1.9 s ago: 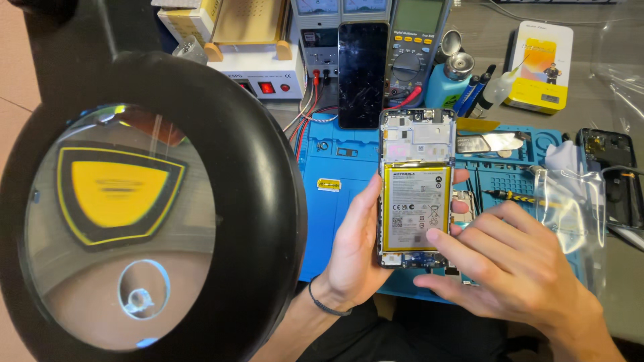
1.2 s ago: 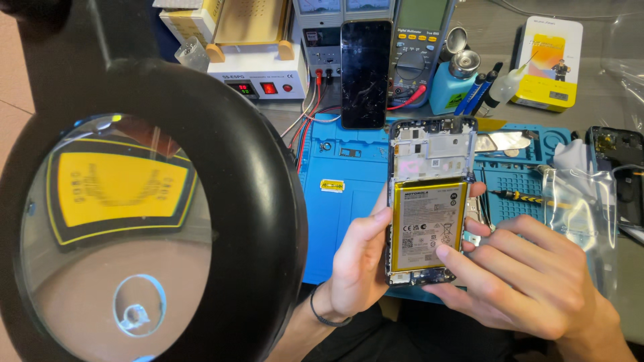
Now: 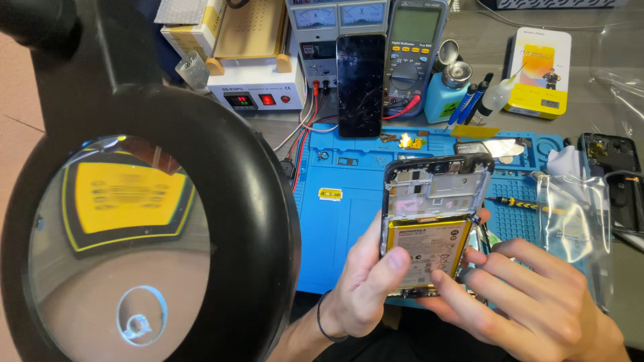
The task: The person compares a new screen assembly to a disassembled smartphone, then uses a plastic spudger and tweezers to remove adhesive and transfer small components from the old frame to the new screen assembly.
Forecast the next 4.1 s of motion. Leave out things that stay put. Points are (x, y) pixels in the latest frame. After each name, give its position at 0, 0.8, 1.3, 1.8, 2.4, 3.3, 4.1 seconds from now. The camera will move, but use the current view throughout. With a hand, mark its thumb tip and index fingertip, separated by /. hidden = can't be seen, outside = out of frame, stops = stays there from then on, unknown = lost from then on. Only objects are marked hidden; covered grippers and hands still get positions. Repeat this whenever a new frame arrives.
phone frame with yellow-edged battery: (433, 227) (460, 270) (475, 272) (458, 253) (467, 238) (428, 216) (419, 199)
left hand: (400, 254)/(433, 210) (414, 276)/(483, 265) (426, 289)/(493, 292) (414, 258)/(463, 234) (436, 259)/(479, 241) (394, 205)/(439, 195) (392, 192)/(440, 178)
right hand: (424, 304)/(439, 283) (515, 292)/(524, 273) (503, 295)/(532, 273) (495, 271)/(535, 240) (494, 251)/(503, 235) (471, 234)/(484, 211) (456, 230)/(451, 222)

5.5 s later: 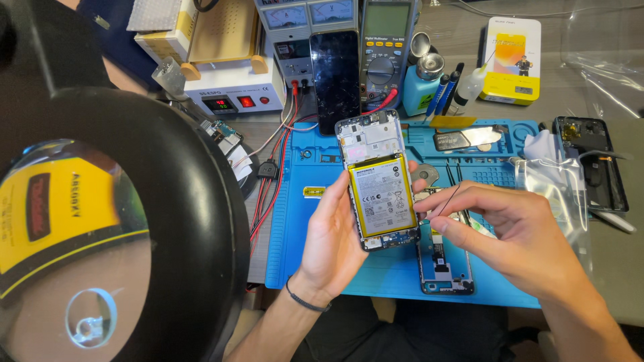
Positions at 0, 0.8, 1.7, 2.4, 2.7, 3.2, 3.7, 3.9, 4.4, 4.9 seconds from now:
phone frame with yellow-edged battery: (377, 181) (374, 178) (374, 179) (376, 185) (364, 176) (362, 176) (359, 175) (364, 178) (367, 188) (376, 195)
new screen assembly with blue film: (443, 247) (443, 247) (443, 247) (443, 247) (443, 247) (443, 247) (443, 247) (440, 238) (415, 250) (415, 250)
flat metal pry tool with green and yellow label: (480, 229) (480, 229) (480, 229) (480, 229) (480, 229) (480, 229) (480, 229) (474, 224) (466, 224) (519, 184)
left hand: (348, 175)/(397, 156) (346, 173)/(393, 153) (345, 175)/(396, 152) (342, 182)/(402, 157) (331, 175)/(386, 150) (329, 175)/(381, 149) (327, 173)/(380, 148) (330, 177)/(384, 153) (330, 186)/(388, 157) (339, 192)/(401, 163)
right hand: (437, 231)/(430, 228) (434, 232)/(429, 230) (452, 219)/(442, 207) (508, 180)/(512, 175) (503, 186)/(505, 186) (463, 201)/(480, 213) (480, 244)/(495, 239) (472, 237)/(485, 234) (479, 240)/(479, 230) (558, 257)/(530, 185)

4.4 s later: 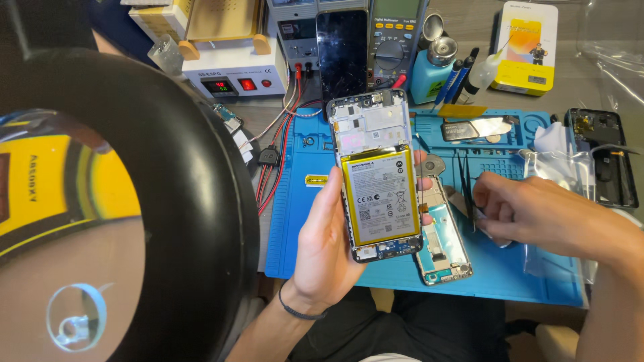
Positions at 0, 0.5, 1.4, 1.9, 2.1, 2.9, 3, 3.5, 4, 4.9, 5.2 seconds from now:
phone frame with yellow-edged battery: (375, 176) (385, 184) (383, 190) (382, 191) (383, 195) (383, 197) (384, 196) (381, 192) (383, 193) (394, 199) (394, 199)
flat metal pry tool with green and yellow label: (477, 216) (538, 176) (512, 286) (505, 312) (522, 310) (511, 309) (529, 294) (550, 293) (532, 299) (459, 310) (456, 306)
left hand: (337, 173)/(399, 144) (346, 180)/(412, 151) (342, 191)/(411, 156) (339, 199)/(415, 161) (339, 206)/(420, 165) (346, 205)/(401, 160) (343, 204)/(406, 158) (333, 197)/(417, 159) (337, 201)/(419, 163) (355, 208)/(405, 166) (355, 207)/(405, 168)
right hand: (484, 232)/(484, 222) (564, 251)/(539, 177) (473, 308)/(449, 293) (489, 325)/(466, 292) (510, 323)/(483, 293) (484, 304)/(475, 283) (516, 294)/(511, 275) (535, 293)/(543, 281) (498, 293)/(504, 285) (464, 332)/(425, 289) (457, 328)/(421, 288)

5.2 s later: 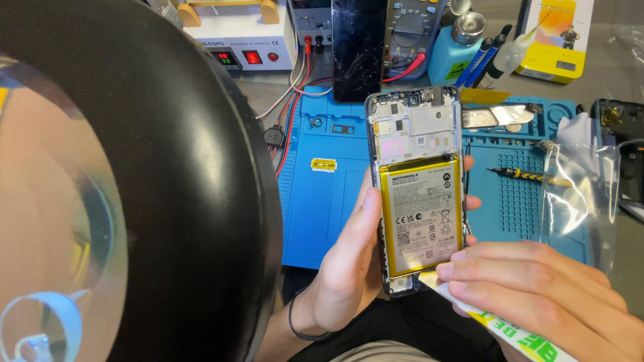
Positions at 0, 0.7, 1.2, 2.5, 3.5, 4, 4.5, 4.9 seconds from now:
phone frame with yellow-edged battery: (418, 192) (426, 194) (436, 200) (433, 200) (444, 201) (434, 196) (433, 195) (428, 194)
flat metal pry tool with green and yellow label: (496, 322) (507, 310) (528, 292) (507, 267) (475, 227) (476, 221) (472, 219) (472, 217)
left hand: (375, 200)/(430, 158) (386, 191)/(440, 156) (398, 192)/(453, 162) (396, 185)/(449, 158) (415, 193)/(470, 176) (406, 184)/(454, 162) (406, 182)/(452, 165) (406, 183)/(443, 158)
right hand: (485, 339)/(444, 291) (465, 315)/(445, 286) (462, 287)/(456, 277) (464, 275)/(456, 258) (450, 264)/(460, 257) (447, 258)/(451, 247) (446, 257)/(448, 242) (443, 250)/(455, 255)

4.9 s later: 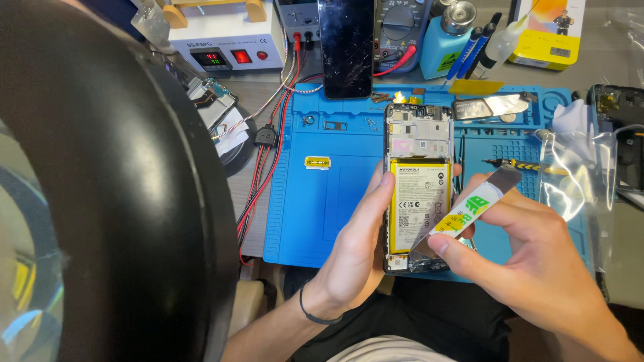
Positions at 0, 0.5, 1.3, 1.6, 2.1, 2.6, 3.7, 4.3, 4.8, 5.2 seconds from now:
phone frame with yellow-edged battery: (419, 189) (417, 189) (408, 183) (397, 177) (402, 177) (396, 176) (392, 170) (364, 153) (373, 156) (366, 154)
flat metal pry tool with green and yellow label: (464, 211) (467, 212) (490, 230) (459, 277) (436, 269) (428, 276) (455, 246) (491, 144) (473, 169) (473, 169)
black tweezers: (461, 171) (461, 171) (461, 171) (461, 171) (461, 171) (461, 171) (461, 171) (461, 171) (484, 166) (566, 176)
left hand: (394, 179)/(433, 152) (392, 179)/(431, 154) (382, 174)/(427, 155) (373, 172)/(414, 150) (378, 173)/(418, 143) (374, 168)/(414, 143) (368, 163)/(403, 137) (327, 144)/(380, 116) (334, 147)/(397, 122) (323, 149)/(391, 116)
right hand: (436, 245)/(448, 249) (436, 245)/(447, 251) (468, 252)/(449, 265) (418, 267)/(407, 252) (406, 268)/(408, 252) (404, 266)/(408, 255) (428, 262)/(441, 242) (493, 167)/(498, 142) (499, 166)/(486, 157) (532, 201)/(536, 175)

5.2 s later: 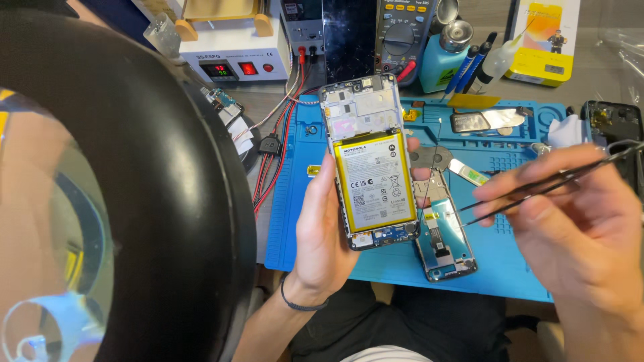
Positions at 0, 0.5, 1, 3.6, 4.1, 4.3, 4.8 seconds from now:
phone frame with yellow-edged battery: (369, 163) (352, 158) (357, 161) (382, 170) (385, 172) (385, 174) (391, 180)
black tweezers: (548, 184) (474, 207) (471, 210) hidden hidden hidden (586, 198)
left hand: (329, 158)/(394, 128) (309, 160)/(375, 122) (317, 165)/(382, 129) (340, 163)/(405, 137) (344, 165)/(411, 139) (346, 167)/(414, 142) (351, 182)/(414, 141)
right hand: (529, 211)/(532, 186) (469, 223)/(478, 206) (468, 228)/(477, 211) unknown

